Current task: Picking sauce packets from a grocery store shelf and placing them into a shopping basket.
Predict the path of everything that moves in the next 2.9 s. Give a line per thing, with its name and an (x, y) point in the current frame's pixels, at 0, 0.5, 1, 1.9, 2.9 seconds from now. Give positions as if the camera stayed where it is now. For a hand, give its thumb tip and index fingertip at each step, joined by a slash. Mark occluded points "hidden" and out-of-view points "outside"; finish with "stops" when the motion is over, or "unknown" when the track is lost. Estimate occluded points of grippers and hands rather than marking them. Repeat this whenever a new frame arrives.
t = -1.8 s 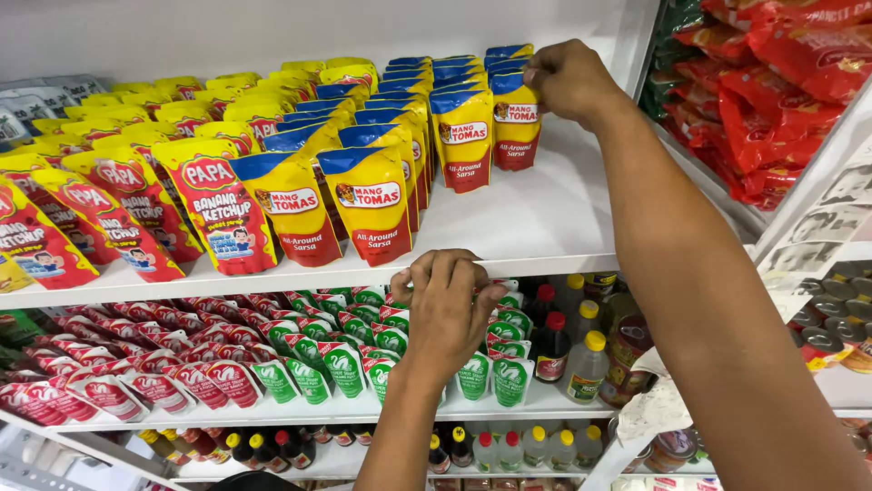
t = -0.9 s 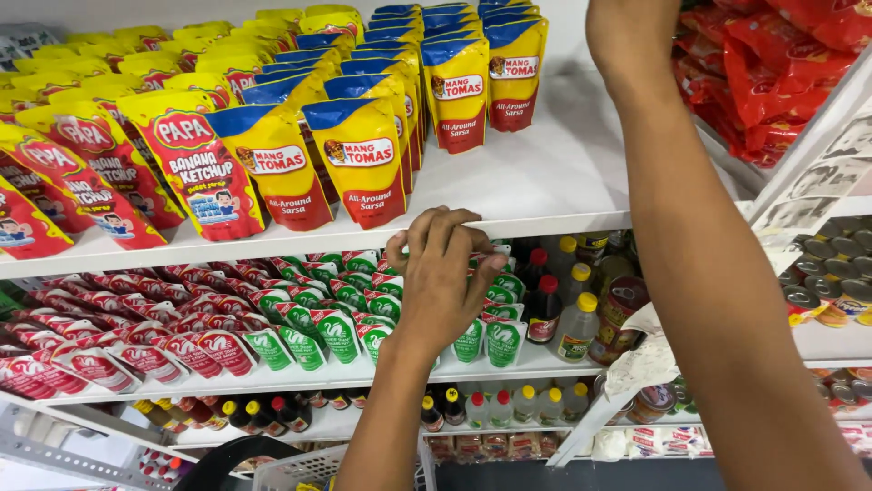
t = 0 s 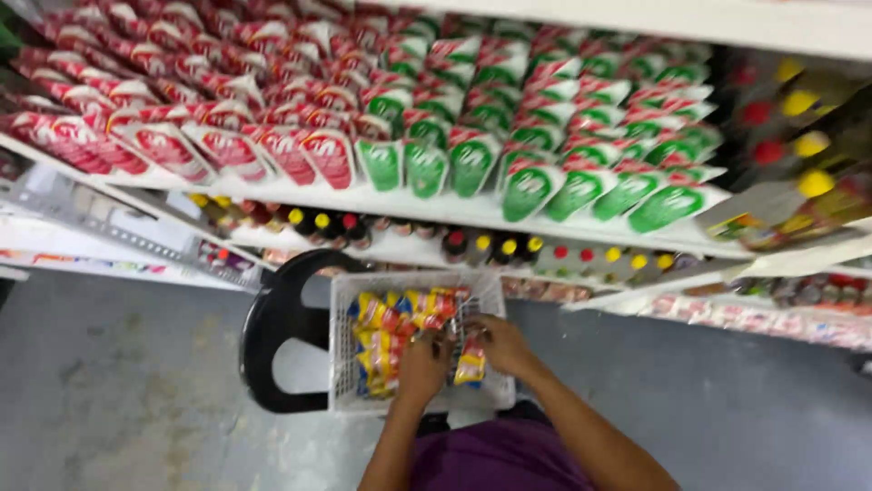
yellow Mang Tomas sauce pouch: hidden (388, 341) (388, 341) (385, 326) (489, 361)
yellow Mang Tomas sauce pouch: hidden (396, 355) (395, 357) (387, 343) (460, 352)
yellow Mang Tomas sauce pouch: (433, 304) (433, 304) (433, 310) (467, 315) hidden
left hand: (449, 337)/(442, 339) (399, 364)/(381, 351) (400, 364)/(382, 356) (399, 365)/(400, 359) (477, 354)/(475, 340)
right hand: (478, 336)/(466, 319) (462, 356)/(460, 353) (452, 309)/(446, 323) (471, 321)/(477, 321) (526, 365)/(520, 332)

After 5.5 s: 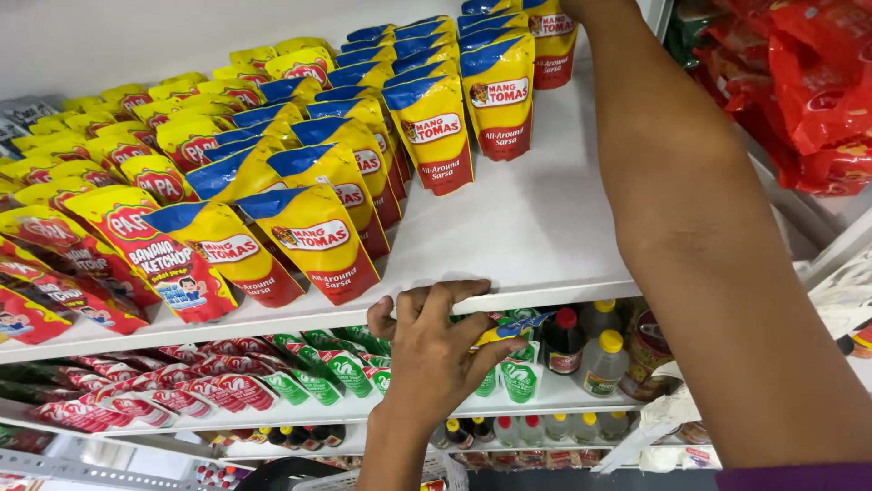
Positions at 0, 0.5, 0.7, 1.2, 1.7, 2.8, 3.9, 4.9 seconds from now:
yellow Mang Tomas sauce pouch: (507, 329) (493, 338) (492, 330) outside outside (595, 41) (546, 58) hidden
left hand: (520, 347)/(493, 328) (511, 350)/(478, 337) (503, 352)/(475, 331) (452, 482)/(461, 463) outside (492, 360)/(470, 311) (500, 323)/(472, 294) (492, 312)/(459, 283)

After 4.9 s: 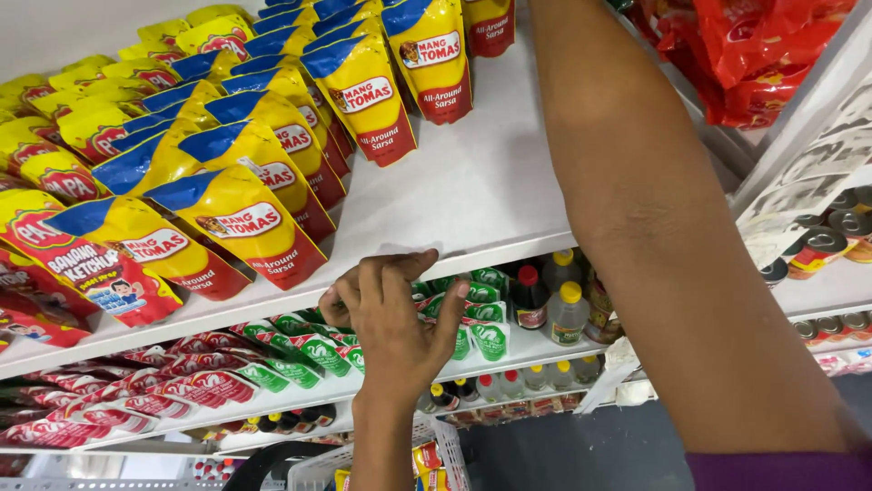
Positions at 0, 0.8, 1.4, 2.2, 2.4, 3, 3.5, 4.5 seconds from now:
yellow Mang Tomas sauce pouch: hidden hidden (340, 488) (381, 474) (379, 473) (375, 485) (366, 490) outside
left hand: (463, 286)/(427, 259) (406, 427)/(399, 401) outside outside/(362, 473) outside/(354, 475) outside/(359, 486) outside/(341, 490) outside/(414, 467)

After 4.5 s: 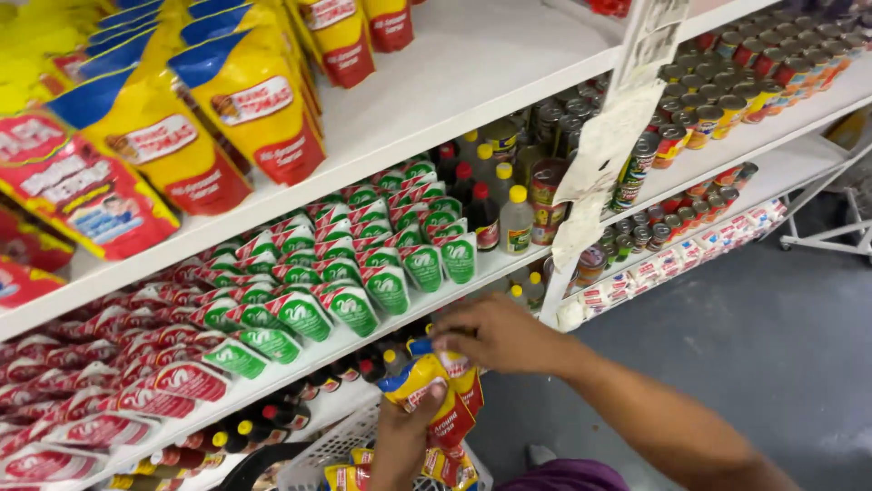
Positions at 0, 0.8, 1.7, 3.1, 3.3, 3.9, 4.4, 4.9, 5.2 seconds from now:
yellow Mang Tomas sauce pouch: (461, 375) (424, 24) (377, 33) outside stops
yellow Mang Tomas sauce pouch: (422, 396) (456, 197) (456, 216) (464, 347) (458, 346) (442, 276) (364, 60) stops
left hand: (434, 389)/(428, 365) (459, 209)/(448, 185) (466, 222)/(453, 215) (493, 369)/(483, 352) (485, 373)/(473, 353) (456, 369)/(455, 368) (381, 331)/(357, 321) (328, 267)/(271, 217) (327, 271)/(271, 218)
right hand: (443, 347)/(434, 330) outside outside (459, 310)/(467, 308) (464, 303)/(473, 315) (459, 218)/(461, 221) outside outside outside

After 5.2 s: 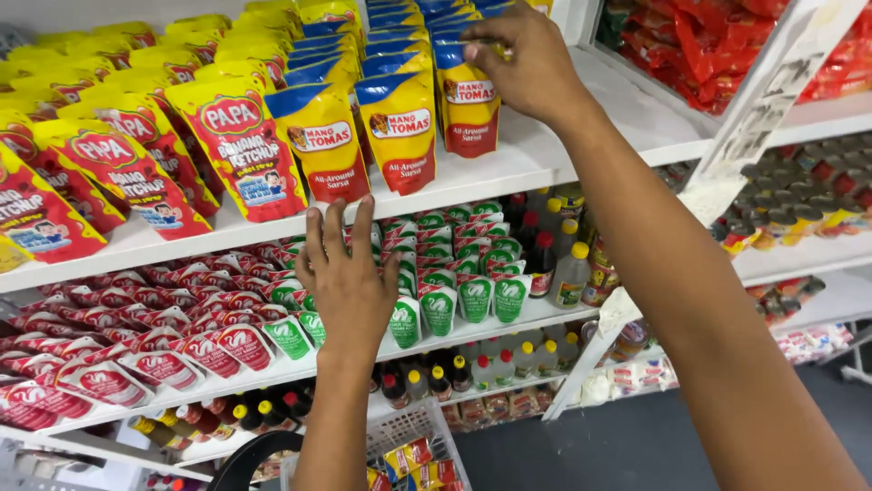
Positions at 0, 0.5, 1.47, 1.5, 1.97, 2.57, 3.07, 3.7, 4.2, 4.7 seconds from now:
left hand: (395, 260)/(366, 206) (383, 262)/(351, 209) (377, 395)/(363, 401) (377, 396)/(361, 402) (281, 292)/(227, 262) (336, 380)/(327, 371) (391, 472)/(386, 461) outside outside outside
right hand: (470, 53)/(474, 39) (490, 51)/(488, 43) (397, 388)/(402, 386) (398, 391)/(401, 387) (455, 238)/(474, 205) (407, 395)/(403, 377) (425, 480)/(425, 465) outside outside outside

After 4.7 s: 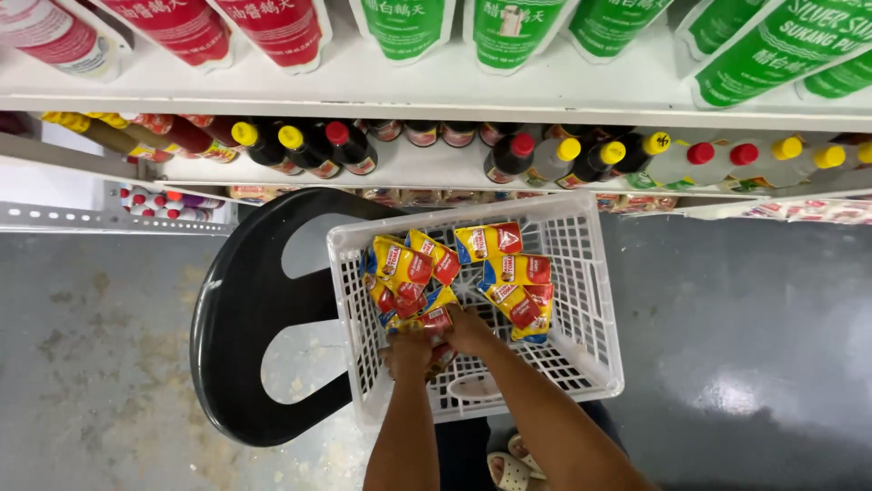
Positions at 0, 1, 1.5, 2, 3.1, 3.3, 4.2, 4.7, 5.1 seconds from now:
yellow Mang Tomas sauce pouch: (436, 311) (518, 341) (594, 373) (734, 401) hidden hidden hidden hidden hidden
yellow Mang Tomas sauce pouch: (416, 334) (457, 359) (492, 381) hidden outside outside hidden hidden hidden
right hand: (442, 334)/(442, 307) (521, 361)/(504, 333) (589, 388)/(573, 317) (702, 366)/(655, 312) outside outside unknown

